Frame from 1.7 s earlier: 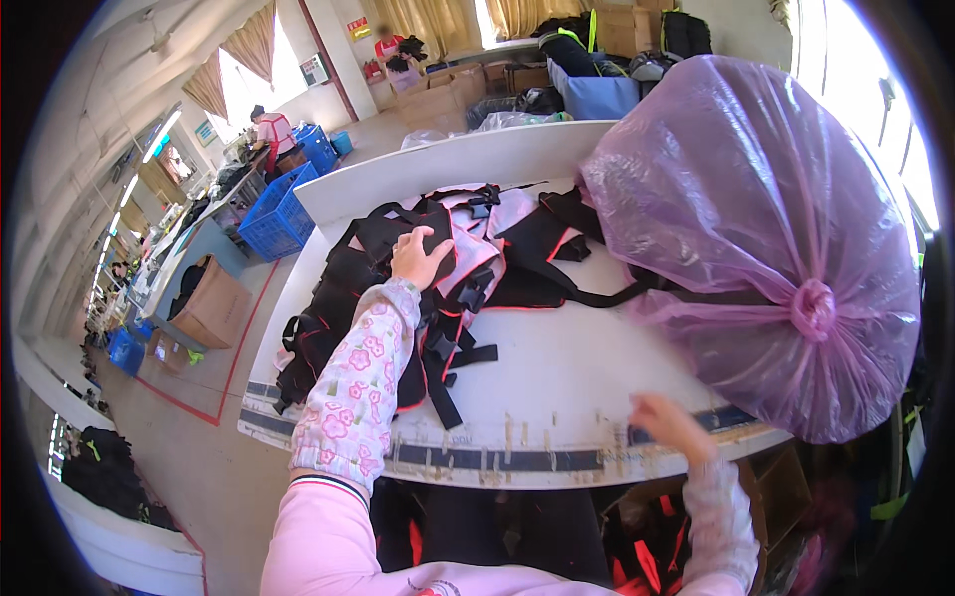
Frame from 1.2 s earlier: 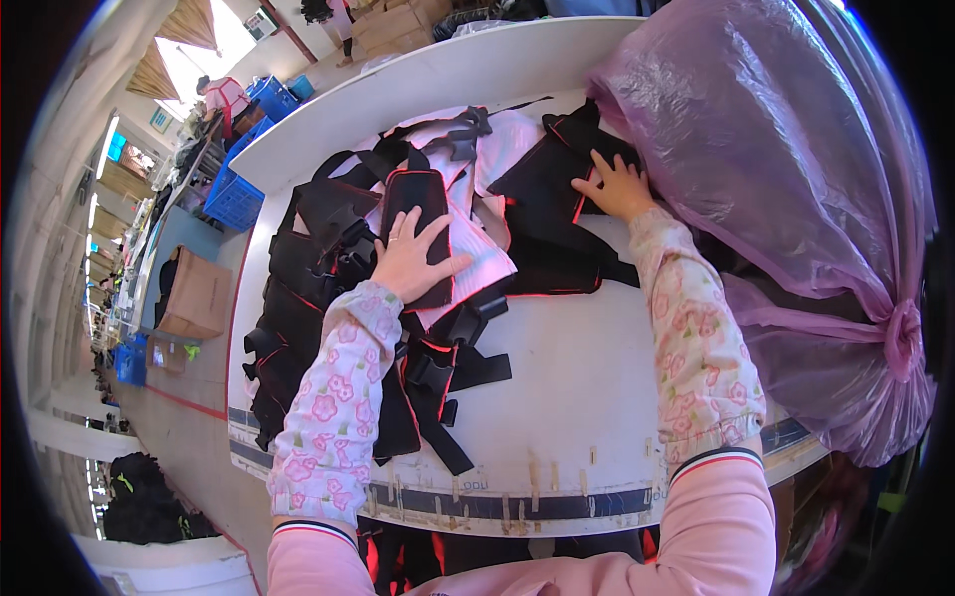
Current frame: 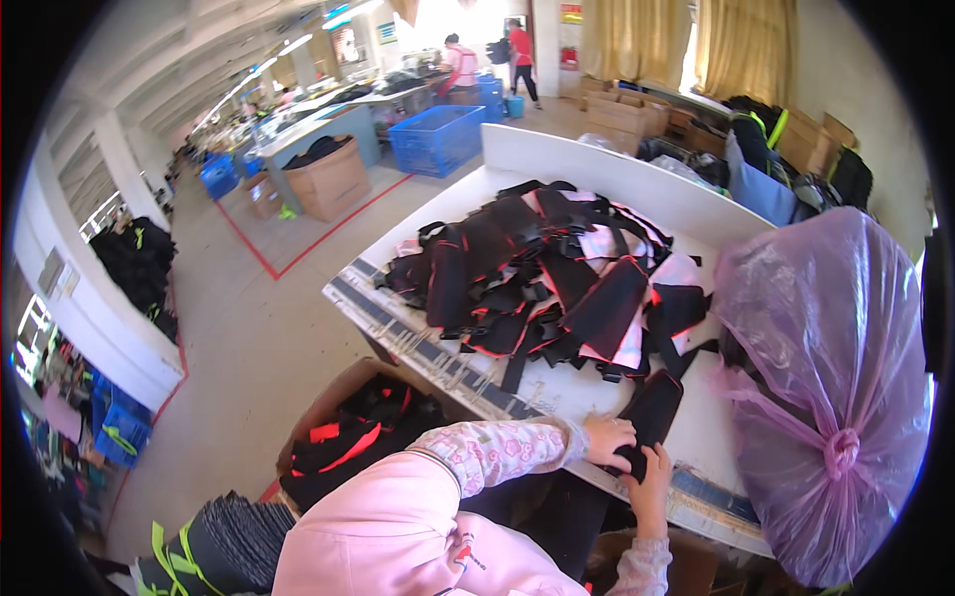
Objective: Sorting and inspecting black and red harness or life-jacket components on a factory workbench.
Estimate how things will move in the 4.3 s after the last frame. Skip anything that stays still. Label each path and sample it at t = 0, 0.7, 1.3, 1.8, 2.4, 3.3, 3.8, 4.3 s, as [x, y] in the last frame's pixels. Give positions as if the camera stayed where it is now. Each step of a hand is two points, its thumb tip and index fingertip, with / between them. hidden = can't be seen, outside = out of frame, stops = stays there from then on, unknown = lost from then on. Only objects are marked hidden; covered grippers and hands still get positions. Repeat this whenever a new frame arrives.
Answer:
black padded strap with red trim: [649, 417] [632, 439] [655, 456] [647, 489] [654, 495] [656, 509] [663, 527] [658, 500]
left hand: [624, 471]/[631, 445] [626, 471]/[627, 461] [622, 461]/[635, 460] [635, 458]/[645, 463] [633, 451]/[643, 461] [639, 491]/[647, 481] [652, 514]/[666, 495] [664, 494]/[674, 482]
right hand: [624, 480]/[645, 452] [644, 478]/[650, 472] [656, 479]/[657, 480] [663, 490]/[657, 477] [679, 509]/[679, 497] [702, 519]/[695, 496] [677, 509]/[677, 489] [709, 498]/[702, 482]

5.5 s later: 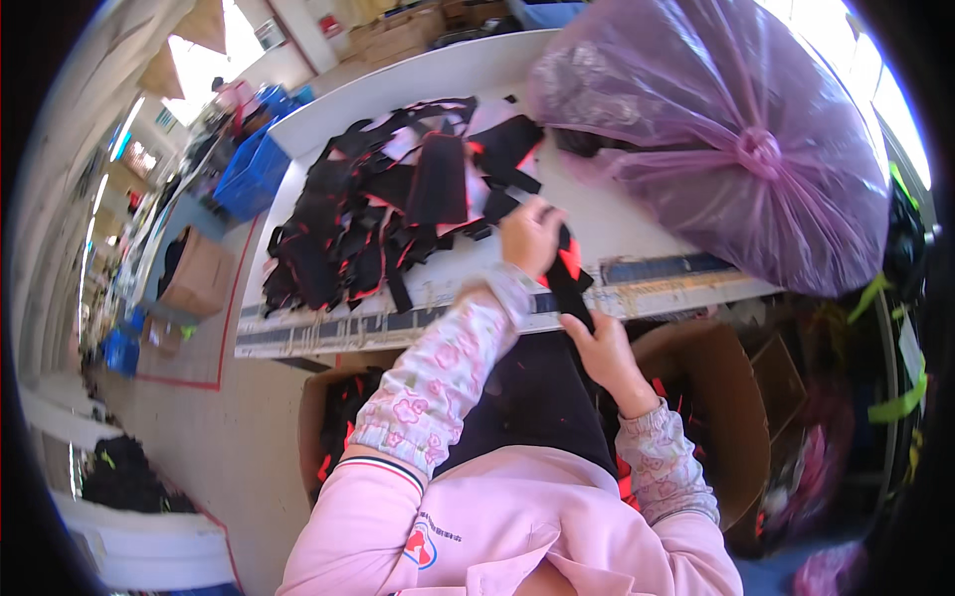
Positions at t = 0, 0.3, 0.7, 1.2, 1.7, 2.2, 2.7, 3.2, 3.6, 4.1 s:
black padded strap with red trim: [564, 273] [566, 317] [639, 444] [638, 418] hidden hidden hidden hidden hidden hidden
black padded strap with red trim: [437, 180] [437, 180] [437, 180] [424, 178] [521, 199] [563, 277] [559, 281] [573, 298] [568, 301] [589, 290]
left hand: [564, 215]/[551, 219] [520, 180]/[503, 189] [500, 210]/[487, 195] [439, 222]/[437, 198] [519, 268]/[533, 241] [555, 348]/[559, 314] [559, 323]/[558, 310] [558, 312]/[566, 297] [558, 305]/[572, 302] [573, 289]/[580, 294]
right hand: [566, 322]/[574, 325] [596, 405]/[592, 425] [648, 517]/[665, 508] [642, 420]/[645, 404] [614, 335]/[614, 312] [575, 345]/[579, 330] [593, 320]/[596, 309] [598, 303]/[596, 298] [610, 300]/[611, 292] [632, 288]/[621, 272]

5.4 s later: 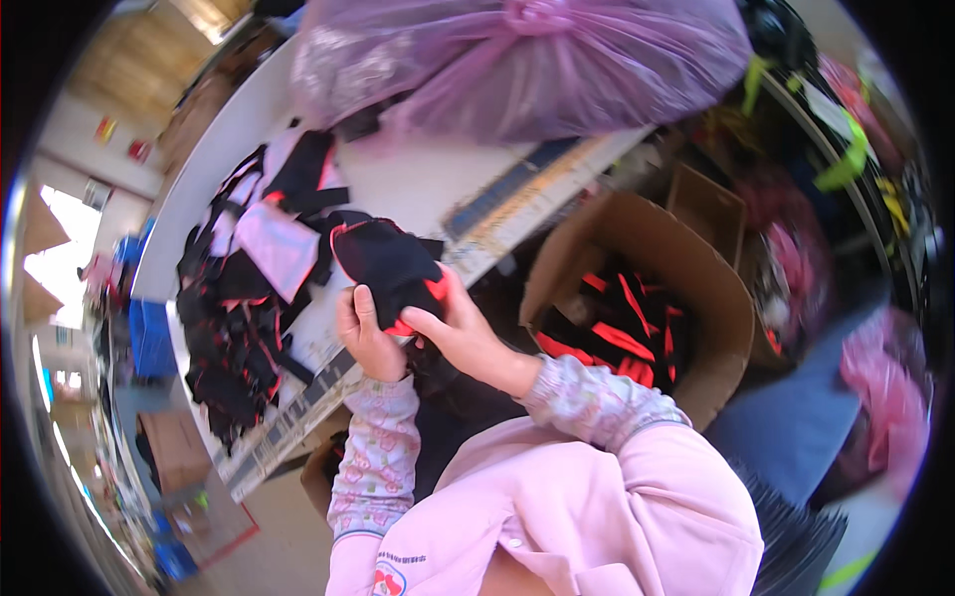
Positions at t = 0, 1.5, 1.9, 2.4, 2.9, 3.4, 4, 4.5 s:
black padded strap with red trim: [391, 271] [619, 355] hidden hidden hidden hidden hidden hidden
black padded strap with red trim: [278, 246] [300, 229] [274, 253] [389, 293] [395, 271] [414, 266] [396, 306] [411, 278]
left hand: [369, 291]/[362, 280] [329, 275]/[288, 248] [300, 279]/[304, 268] [416, 344]/[410, 333] [424, 307]/[412, 298] [406, 303]/[402, 293] [373, 302]/[383, 287] [376, 296]/[387, 300]
right hand: [412, 318]/[429, 266] [671, 413]/[672, 385] [529, 339]/[520, 312] [437, 337]/[415, 298] [423, 298]/[425, 291] [434, 271]/[428, 267] [409, 276]/[397, 275] [447, 263]/[449, 262]

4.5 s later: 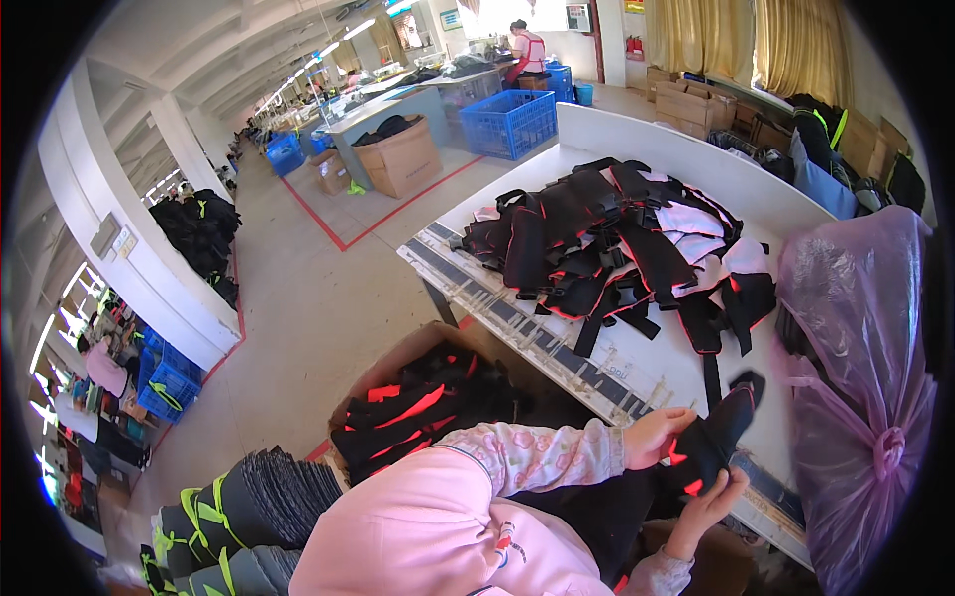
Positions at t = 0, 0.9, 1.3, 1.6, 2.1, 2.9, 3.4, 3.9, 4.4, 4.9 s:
black padded strap with red trim: [710, 443] [696, 422] [702, 444] [691, 455] [646, 410] [637, 586] hidden hidden hidden hidden
black padded strap with red trim: [700, 322] [700, 322] [700, 322] [700, 322] [700, 322] [707, 351] [674, 427] [704, 396] [695, 413] [680, 412]
black padded strap with red trim: hidden hidden hidden hidden hidden [718, 334] [718, 334] [718, 334] [718, 334] [678, 334]
left hand: [696, 421]/[695, 432] [693, 383]/[707, 400] [702, 431]/[705, 428] [699, 430]/[695, 443] [689, 266]/[669, 267] [686, 370]/[681, 371] [649, 408]/[648, 400] [702, 400]/[710, 380] [659, 476]/[687, 440] [635, 405]/[652, 373]
right hand: [731, 473]/[729, 471] [727, 452]/[720, 449] [684, 463]/[715, 452] [671, 461]/[718, 447] [627, 528]/[615, 529] [656, 574]/[664, 567] [707, 435]/[736, 402] [692, 441]/[708, 431] [672, 486]/[691, 465] [681, 466]/[687, 467]

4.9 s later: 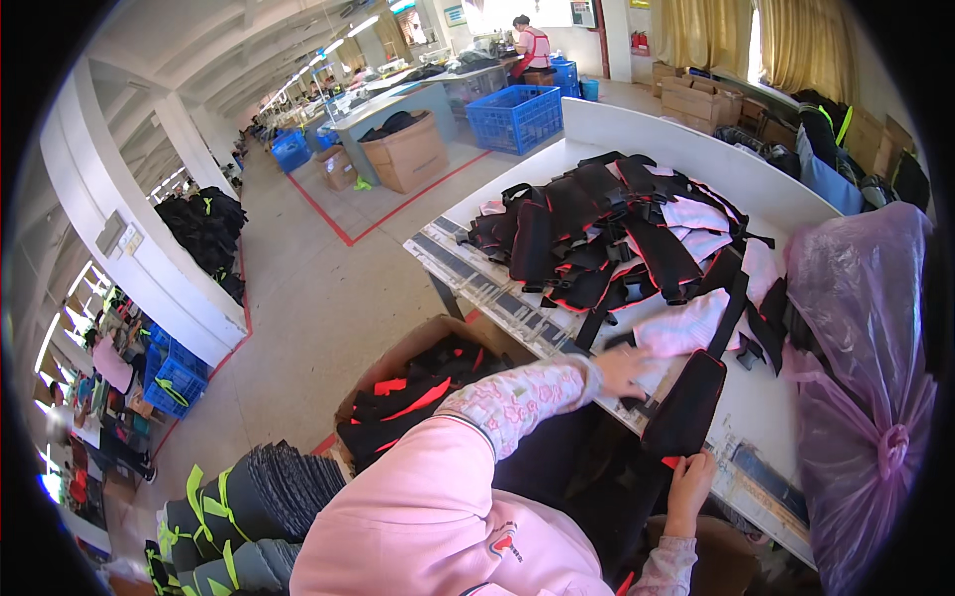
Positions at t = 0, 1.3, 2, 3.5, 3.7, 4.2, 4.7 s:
black padded strap with red trim: [685, 405] [721, 411] [726, 449] [732, 420] [734, 448] [728, 421] [730, 425]
left hand: [639, 397]/[656, 366] [680, 420]/[693, 408] [700, 454]/[713, 446] [714, 409]/[705, 427] [719, 431]/[720, 420] [748, 431]/[738, 417] [759, 296]/[746, 292]
right hand: [685, 459]/[691, 461] [717, 446]/[720, 444] [742, 468]/[744, 442] [734, 462]/[735, 444] [716, 455]/[749, 452] [710, 457]/[728, 451] [688, 523]/[666, 544]

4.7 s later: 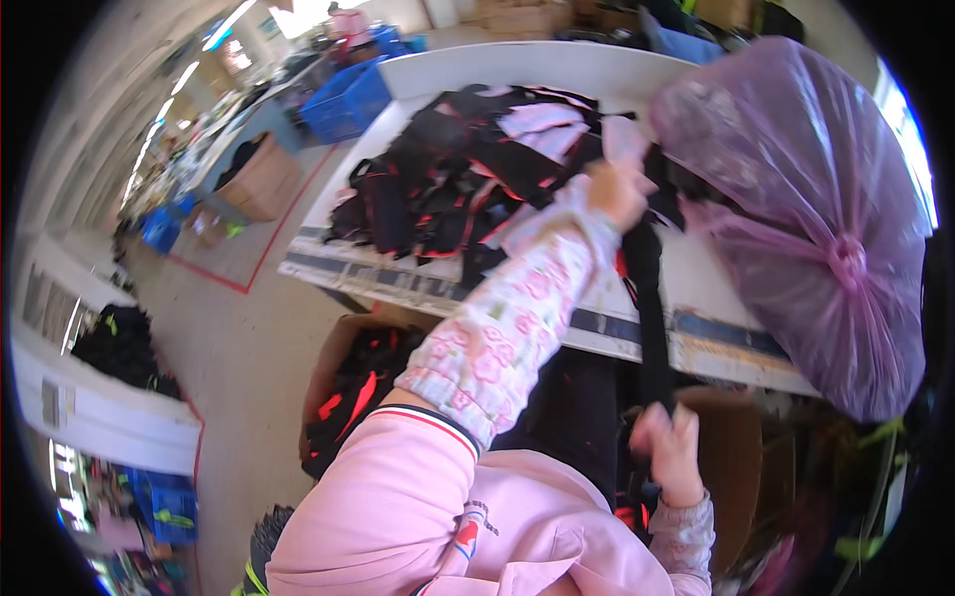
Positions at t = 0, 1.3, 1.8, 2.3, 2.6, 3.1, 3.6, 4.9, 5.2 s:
black padded strap with red trim: [537, 221] [609, 290] [588, 300] [588, 294] [603, 311] [620, 324] [624, 325] [644, 325] [641, 297]
left hand: [631, 170]/[615, 171] [565, 306]/[585, 289] [575, 364]/[584, 330] [597, 336]/[594, 328] [606, 343]/[604, 328] [599, 320]/[607, 320] [616, 313]/[635, 318] [592, 297]/[608, 303] [593, 276]/[611, 281]
right hand: [651, 418]/[640, 446] [623, 323]/[634, 284] [586, 378]/[600, 346] [609, 343]/[618, 339] [638, 326]/[637, 326] [643, 336]/[646, 339] [674, 338]/[667, 343] [670, 339]/[658, 343] [677, 329]/[650, 319]

